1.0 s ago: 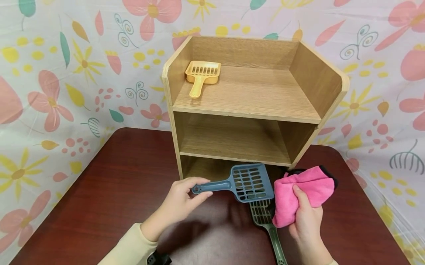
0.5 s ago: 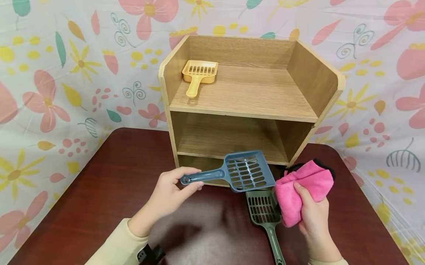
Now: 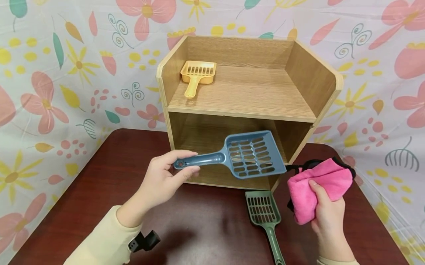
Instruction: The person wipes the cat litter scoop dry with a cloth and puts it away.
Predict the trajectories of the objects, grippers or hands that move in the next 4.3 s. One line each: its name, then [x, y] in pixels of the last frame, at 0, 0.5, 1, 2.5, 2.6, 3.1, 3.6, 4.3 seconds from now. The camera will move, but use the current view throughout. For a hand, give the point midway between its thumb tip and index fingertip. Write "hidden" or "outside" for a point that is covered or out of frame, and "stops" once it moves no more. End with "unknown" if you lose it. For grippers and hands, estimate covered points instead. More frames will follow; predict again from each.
blue litter scoop: [238, 155] [240, 123] [234, 103] [233, 91] [234, 90] [232, 84] [232, 80] [233, 78]
left hand: [204, 164] [206, 137] [216, 121] [247, 119] [247, 117] [244, 106] stops

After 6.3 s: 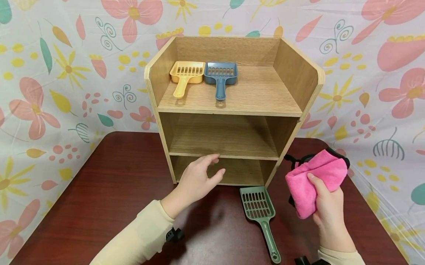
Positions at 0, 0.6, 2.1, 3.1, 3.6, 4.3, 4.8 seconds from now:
green litter scoop: [261, 213] [261, 213] [261, 213] [260, 212] [253, 212] [243, 209] [236, 204]
left hand: [228, 164] [235, 178] [256, 223] [270, 224] [258, 216] [239, 206] [224, 199]

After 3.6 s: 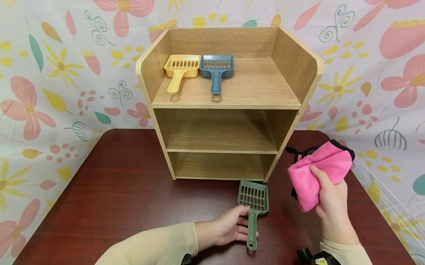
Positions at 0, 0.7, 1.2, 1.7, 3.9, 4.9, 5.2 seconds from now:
green litter scoop: [253, 207] [243, 205] [235, 199] [234, 196] [227, 186] [228, 193] [228, 193]
pink cloth with black trim: [318, 170] [317, 171] [315, 171] [314, 172] [265, 199] [259, 200] [264, 195]
left hand: [258, 211] [238, 202] [224, 195] [217, 185] [208, 175] [223, 194] [222, 195]
right hand: [322, 163] [321, 163] [321, 163] [319, 164] [271, 181] [261, 180] [265, 175]

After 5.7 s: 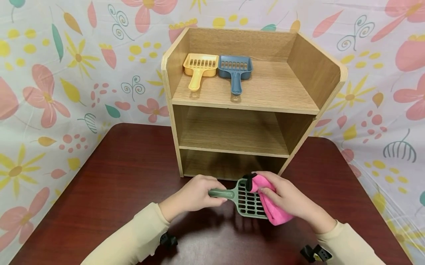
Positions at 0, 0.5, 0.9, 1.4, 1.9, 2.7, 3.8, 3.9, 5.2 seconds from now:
green litter scoop: [242, 197] [245, 206] [245, 203] [243, 201] [244, 202] [240, 189] [249, 183] [249, 183] [249, 186]
pink cloth with black trim: [270, 200] [262, 204] [264, 201] [268, 203] [265, 203] [269, 201] [269, 189] [271, 188] [273, 190]
left hand: [232, 197] [237, 201] [235, 198] [234, 200] [235, 198] [232, 190] [242, 196] stops
right hand: [264, 181] [253, 186] [259, 184] [262, 186] [260, 185] [272, 180] [270, 185] [272, 185] [275, 186]

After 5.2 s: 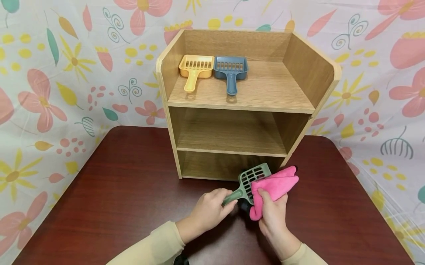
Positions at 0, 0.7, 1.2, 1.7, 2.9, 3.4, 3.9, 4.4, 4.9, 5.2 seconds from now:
green litter scoop: [247, 186] [244, 189] [245, 189] [235, 192] [239, 200] [240, 197] [238, 196] [239, 194] stops
pink cloth with black trim: [272, 189] [271, 192] [272, 191] [277, 189] [256, 194] [261, 202] [264, 207] [258, 203] [261, 200] [256, 205]
left hand: [240, 198] [238, 199] [239, 199] [228, 198] [235, 200] [233, 201] [235, 198] [237, 198] [233, 196] [237, 196]
right hand: [273, 186] [271, 187] [272, 187] [281, 186] [254, 194] [265, 190] [261, 189] [261, 190] [267, 187] [257, 193]

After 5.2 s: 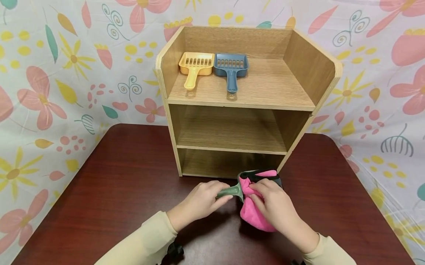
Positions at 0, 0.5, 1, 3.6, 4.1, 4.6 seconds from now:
green litter scoop: [238, 190] [239, 190] [237, 189] [242, 195] stops
pink cloth with black trim: [256, 202] [257, 198] [264, 196] [272, 197] stops
right hand: [257, 191] [264, 186] [270, 183] [268, 185] unknown

